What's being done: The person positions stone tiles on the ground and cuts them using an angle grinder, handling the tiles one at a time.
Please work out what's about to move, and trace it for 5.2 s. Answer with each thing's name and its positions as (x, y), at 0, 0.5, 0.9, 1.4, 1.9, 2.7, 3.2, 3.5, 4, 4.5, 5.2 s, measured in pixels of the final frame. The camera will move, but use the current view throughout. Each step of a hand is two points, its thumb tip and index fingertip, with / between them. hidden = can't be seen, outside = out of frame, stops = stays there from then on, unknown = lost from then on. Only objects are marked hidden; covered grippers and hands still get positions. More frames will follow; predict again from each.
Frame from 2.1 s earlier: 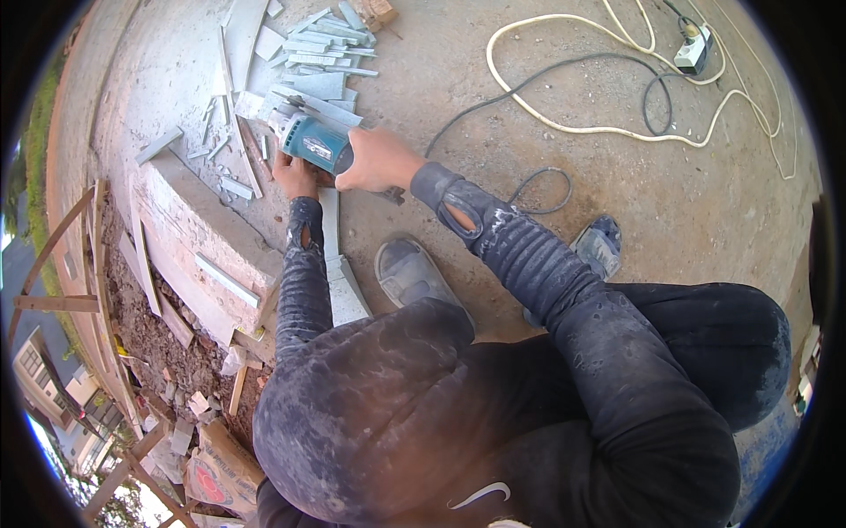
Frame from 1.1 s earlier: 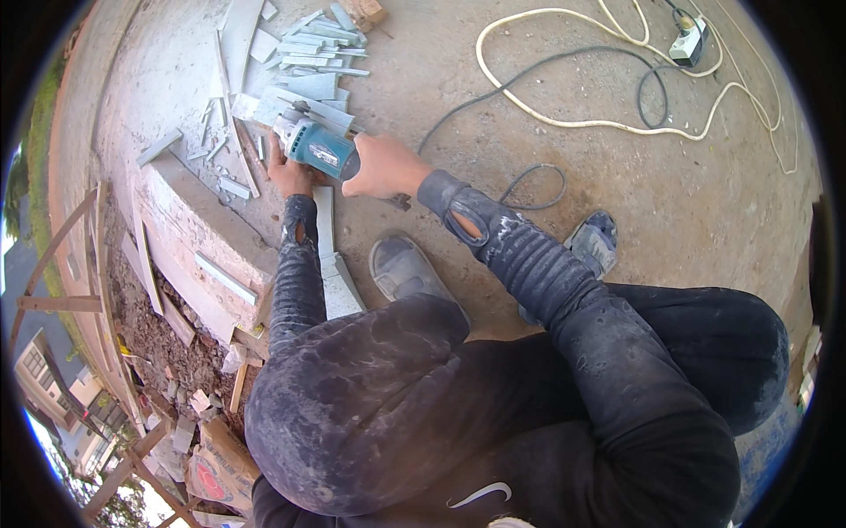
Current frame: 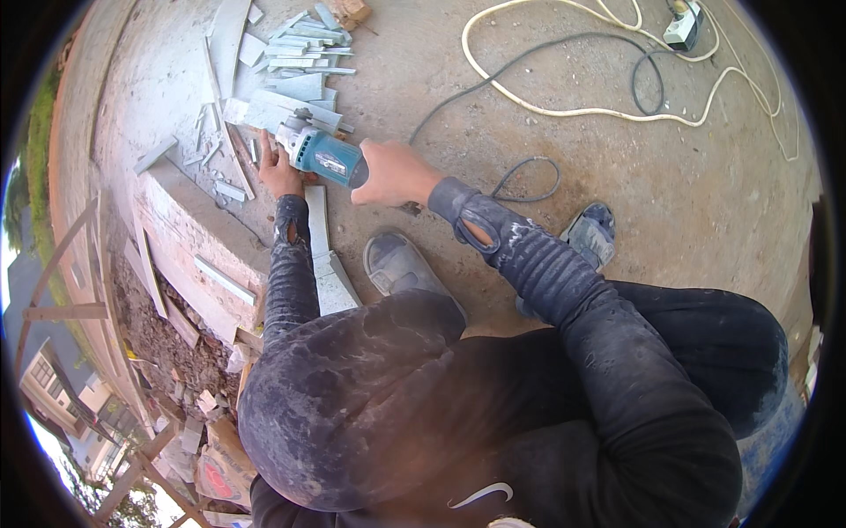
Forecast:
teal angle grinder: (332, 158) (339, 162) (344, 164) (349, 168) (357, 169) (347, 166) (337, 161) (332, 158) (320, 154) (312, 149) (304, 142)
left hand: (284, 146)/(263, 130) (282, 145)/(261, 130) (283, 142)/(262, 130) (285, 140)/(264, 131) (285, 140)/(266, 132) (285, 140)/(266, 131) (283, 145)/(262, 131) (285, 143)/(264, 131) (287, 145)/(264, 130) (289, 145)/(285, 135) (292, 148)/(292, 141)
right hand: (361, 193)/(375, 164) (369, 197)/(382, 167) (376, 200)/(388, 170) (380, 202)/(390, 172) (386, 203)/(391, 168) (380, 199)/(390, 169) (369, 195)/(383, 166) (363, 192)/(379, 163) (353, 188)/(368, 159) (343, 183)/(358, 154) (331, 175)/(349, 148)

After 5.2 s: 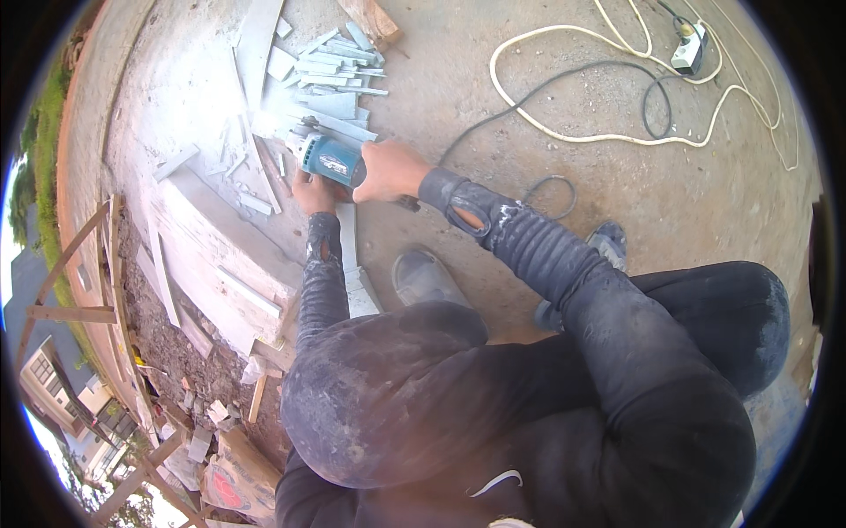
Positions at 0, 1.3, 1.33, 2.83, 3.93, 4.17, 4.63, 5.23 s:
teal angle grinder: (336, 160) (307, 150) (306, 150) (282, 141) (288, 141) stops
wider pale blue stone tile strip: (286, 135) (268, 129) (268, 130) (263, 135) stops
right hand: (363, 194)/(379, 168) (335, 182)/(349, 155) (335, 182)/(348, 155) (302, 171)/(316, 150) (308, 176)/(323, 149) (307, 176)/(322, 150) (309, 174)/(327, 150) (315, 177)/(329, 151)

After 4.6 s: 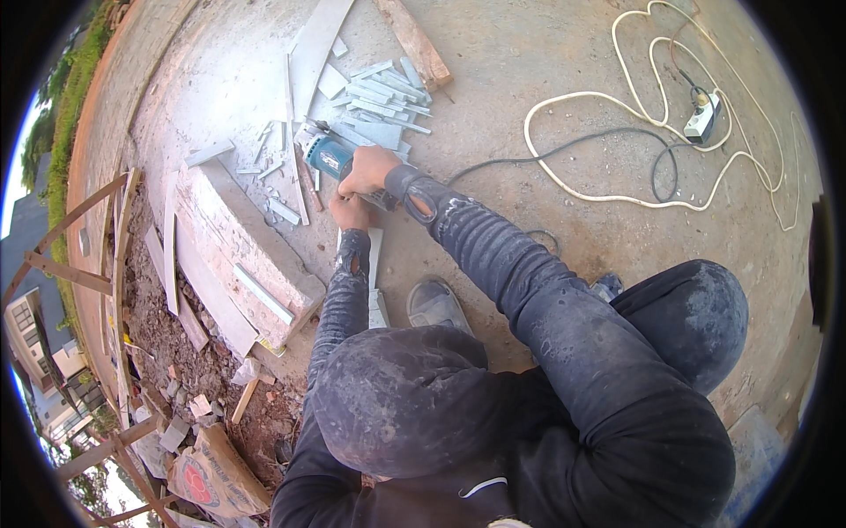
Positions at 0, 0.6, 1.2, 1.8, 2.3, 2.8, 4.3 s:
teal angle grinder: (333, 157) (337, 160) (340, 161) (343, 164) (348, 165) (351, 167) (359, 171)
left hand: (359, 184)/(358, 180) (357, 186)/(354, 177) (358, 183)/(352, 176) (360, 184)/(338, 170) (362, 184)/(350, 168) stops
right hand: (349, 193)/(366, 173) (354, 197)/(368, 174) (358, 197)/(375, 178) (362, 199)/(381, 178) (369, 198)/(384, 180) (372, 201)/(388, 184) (383, 208)/(398, 190)

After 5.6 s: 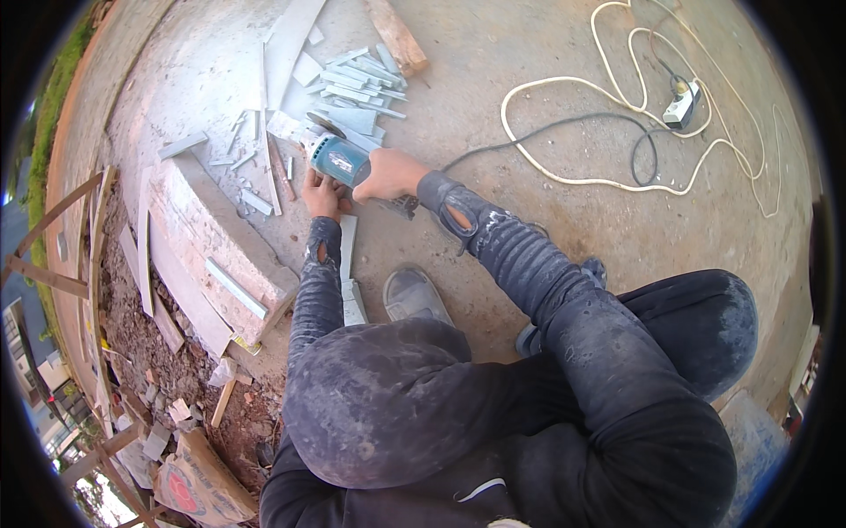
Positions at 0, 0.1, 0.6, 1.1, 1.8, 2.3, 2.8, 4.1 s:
teal angle grinder: (341, 161) (342, 161) (347, 165) (348, 170) (356, 173) (360, 178) (371, 182) (384, 192)
wider pale blue stone tile strip: (292, 132) (293, 132) (297, 133) (298, 137) (305, 138) (306, 140) (312, 140) (316, 143)
left hand: (331, 169)/(326, 158) (330, 169)/(325, 157) (330, 170)/(320, 155) (325, 175)/(305, 157) (331, 170)/(306, 152) stops
right hand: (366, 200)/(381, 175) (366, 201)/(382, 176) (370, 203)/(386, 179) (371, 208)/(388, 183) (381, 212)/(395, 187) (387, 216)/(400, 191) (396, 219)/(410, 195) (410, 229)/(422, 202)

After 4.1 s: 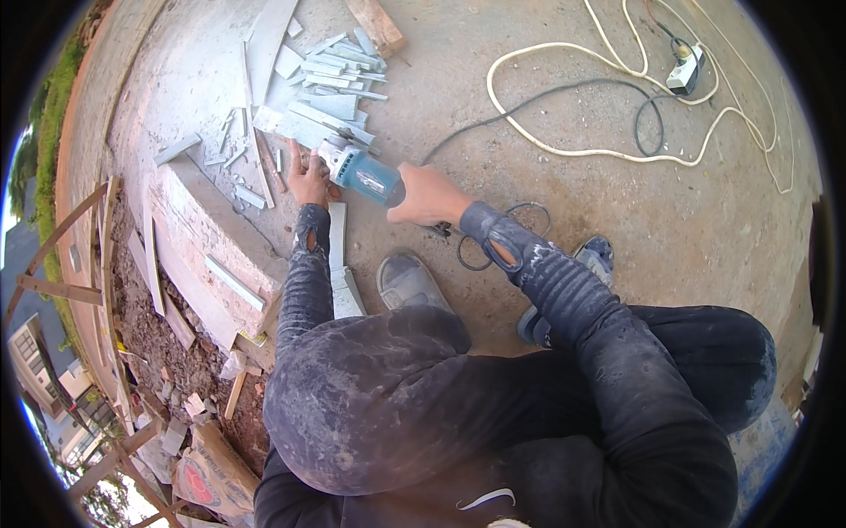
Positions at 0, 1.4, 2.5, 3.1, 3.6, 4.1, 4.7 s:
teal angle grinder: (369, 177) (382, 186) (374, 180) (362, 173) (363, 172) (371, 177) (342, 164)
right hand: (397, 213)/(410, 184) (408, 220)/(414, 191) (401, 216)/(412, 187) (390, 209)/(402, 180) (391, 208)/(403, 182) (397, 214)/(410, 187) (368, 203)/(385, 176)

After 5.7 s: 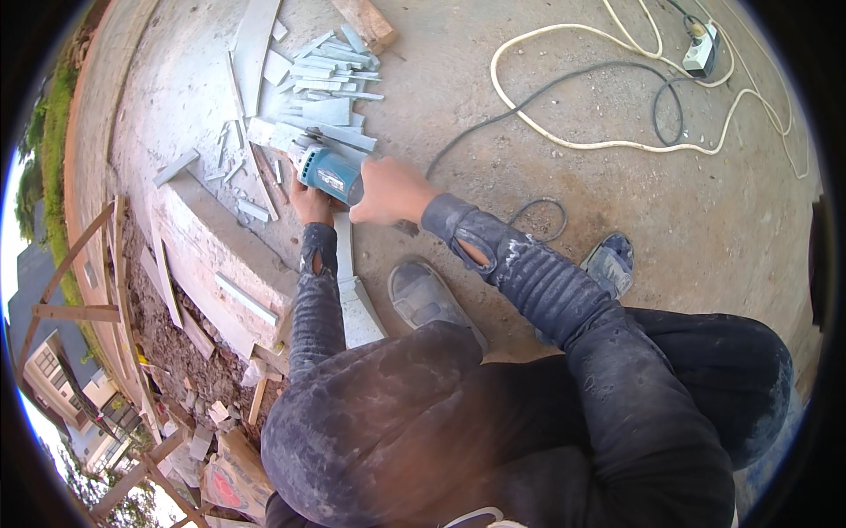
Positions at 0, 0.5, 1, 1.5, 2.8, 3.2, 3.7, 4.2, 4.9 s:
teal angle grinder: (332, 174) (345, 174) (366, 153) (360, 188) (398, 112) (404, 90) (351, 107) (360, 106) (398, 80)
wider pale blue stone tile strip: (287, 143) (288, 144) (299, 149) (298, 143) (294, 154) (288, 194) (218, 314) (233, 316) (235, 328)
narrow pale blue stone tile strip: (247, 300) (247, 300) (247, 300) (247, 300) (247, 300) (247, 300) (247, 300) (247, 300) (338, 152)
left hand: (318, 169)/(316, 163) (322, 167)/(294, 154) (329, 171)/(289, 157) (324, 183)/(288, 157) (333, 139)/(278, 154) (308, 190)/(289, 181) (229, 294)/(224, 293) (249, 279)/(233, 293) (347, 139)/(346, 137)
right hand: (363, 211)/(377, 183) (374, 213)/(392, 182) (398, 197)/(417, 167) (392, 226)/(405, 195) (418, 164)/(439, 137) (422, 141)/(439, 120) (377, 148)/(387, 136) (382, 148)/(395, 138) (415, 127)/(431, 115)

